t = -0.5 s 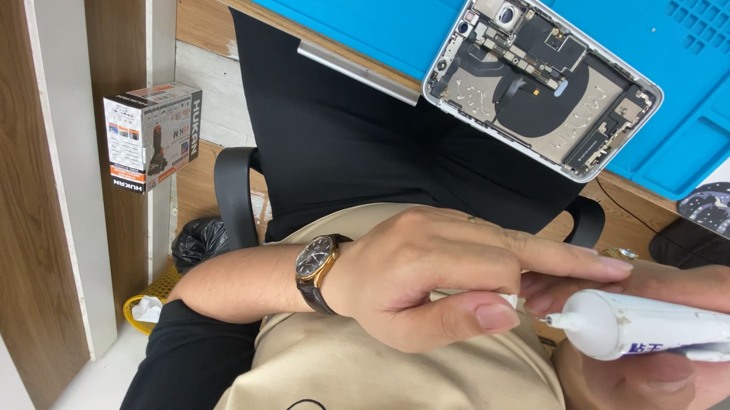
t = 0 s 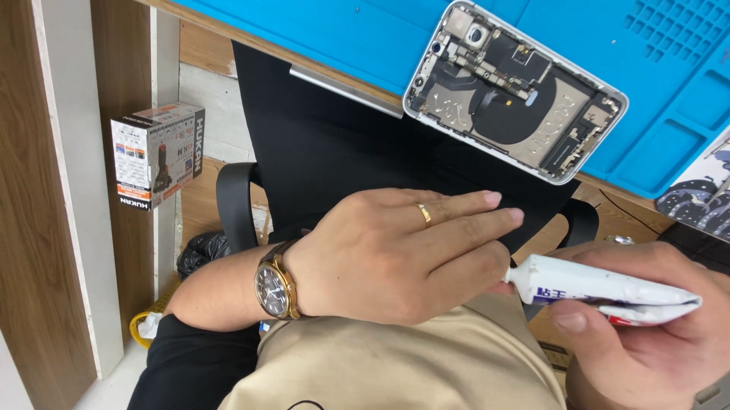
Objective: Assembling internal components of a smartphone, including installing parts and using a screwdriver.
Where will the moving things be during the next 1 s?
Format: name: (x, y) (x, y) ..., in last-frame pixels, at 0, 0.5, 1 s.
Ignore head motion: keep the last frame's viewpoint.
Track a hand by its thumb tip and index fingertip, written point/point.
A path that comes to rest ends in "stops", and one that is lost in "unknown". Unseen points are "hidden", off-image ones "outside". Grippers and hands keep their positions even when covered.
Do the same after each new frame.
white glue tube: (605, 292) outside hidden
small white glue cap: (593, 170) (706, 44) hidden
right hand: (548, 291)/(568, 259) outside outside

